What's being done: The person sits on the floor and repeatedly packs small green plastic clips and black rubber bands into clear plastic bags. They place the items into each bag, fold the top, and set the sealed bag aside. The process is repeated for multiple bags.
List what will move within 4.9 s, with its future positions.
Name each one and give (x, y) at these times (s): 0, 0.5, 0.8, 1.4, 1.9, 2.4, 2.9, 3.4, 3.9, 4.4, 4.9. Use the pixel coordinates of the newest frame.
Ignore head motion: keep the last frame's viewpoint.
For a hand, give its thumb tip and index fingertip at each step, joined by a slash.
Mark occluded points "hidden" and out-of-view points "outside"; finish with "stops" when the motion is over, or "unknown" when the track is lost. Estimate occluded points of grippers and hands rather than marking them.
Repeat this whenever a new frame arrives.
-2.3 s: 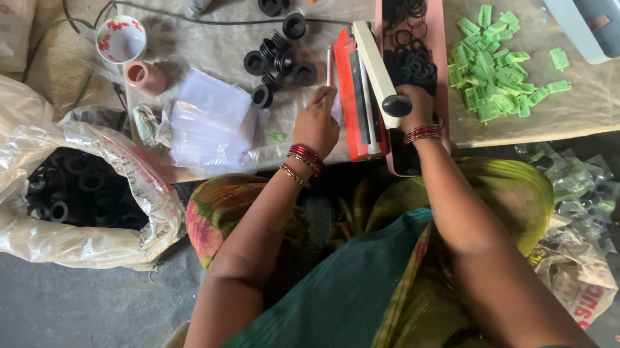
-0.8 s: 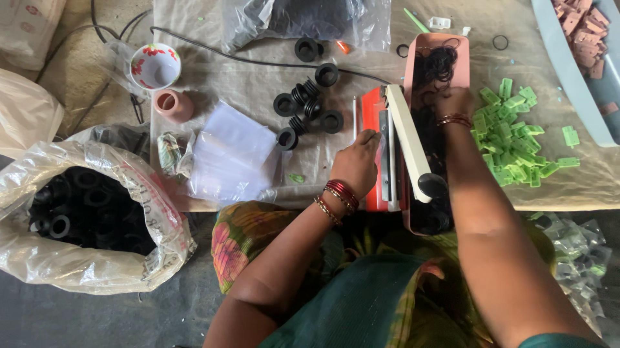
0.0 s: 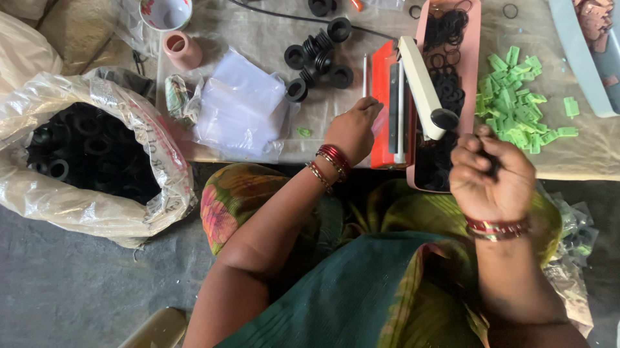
small clear plastic bag: (378, 124) (383, 146) (379, 149) (368, 113) (366, 119) (367, 117) (365, 117) (365, 117) (374, 123) (372, 136) (376, 144)
bunch of black rubber rings: (487, 160) (387, 146) (379, 152) (369, 139) (361, 127) (363, 122) (362, 122) (363, 122) hidden hidden hidden
green plastic clips: hidden hidden hidden hidden hidden (467, 153) (472, 149) (470, 144) (496, 142) (375, 132) hidden
left hand: (365, 127)/(380, 107) (368, 146)/(384, 119) (368, 148)/(385, 121) (356, 124)/(370, 98) (356, 123)/(369, 97) (357, 124)/(369, 97) (356, 123)/(369, 97) (354, 124)/(370, 98) (362, 128)/(380, 106) (363, 139)/(378, 114) (370, 147)/(381, 125)
right hand: (491, 143)/(489, 138) (400, 132)/(386, 129) (407, 123)/(392, 125) (557, 101)/(552, 103) (468, 145)/(477, 131) (468, 137)/(478, 133) (472, 156)/(471, 139) (475, 151)/(472, 135) (509, 157)/(511, 145) (377, 136)/(387, 130) (372, 141)/(380, 136)

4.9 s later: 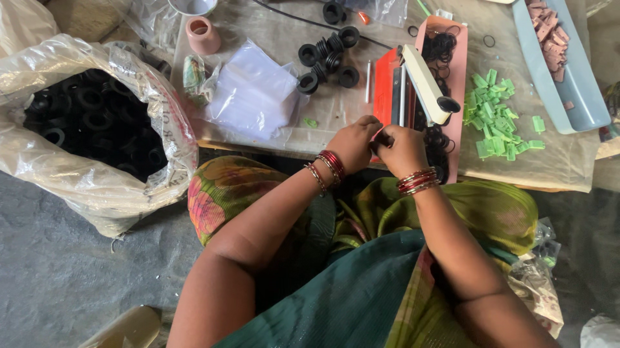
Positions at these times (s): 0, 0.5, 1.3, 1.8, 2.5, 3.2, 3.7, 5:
small clear plastic bag: (375, 145) (367, 154) (402, 139) (401, 139) (392, 147) (385, 148) (385, 147) (381, 130)
bunch of black rubber rings: hidden hidden (377, 146) (375, 140) (367, 143) (366, 144) (367, 144) (370, 129)
green plastic clips: hidden hidden (397, 137) (400, 140) (391, 146) (384, 150) (386, 152) (385, 135)
left hand: (369, 147)/(380, 128) (373, 142)/(382, 120) (383, 133)/(392, 122) (388, 138)/(392, 119) (380, 148)/(386, 133) (376, 146)/(381, 131) (377, 149)/(384, 133) (370, 127)/(357, 125)
right hand: (372, 142)/(378, 138) (381, 158)/(372, 143) (416, 164)/(415, 146) (413, 155)/(414, 148) (425, 154)/(431, 146) (415, 162)/(410, 130) (413, 159)/(407, 132) (404, 137)/(405, 125)

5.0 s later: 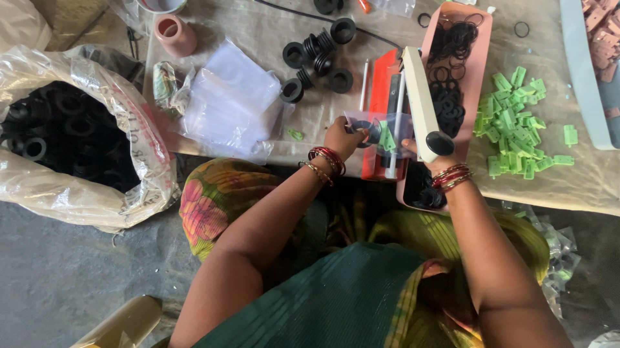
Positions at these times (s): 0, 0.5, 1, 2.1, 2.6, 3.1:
red heat sealer with cream lever: (419, 104) (419, 104) (397, 116) (397, 114) (398, 116) (410, 116)
left hand: (366, 131)/(354, 125) (367, 130)/(352, 123) (363, 131)/(352, 127) (357, 121)/(344, 120) (359, 122)/(343, 119) (362, 135)/(350, 126)
right hand: (406, 143)/(410, 127) (519, 99)/(478, 72) (396, 146)/(411, 119) (393, 146)/(412, 121) (395, 143)/(413, 115) (434, 120)/(419, 117)

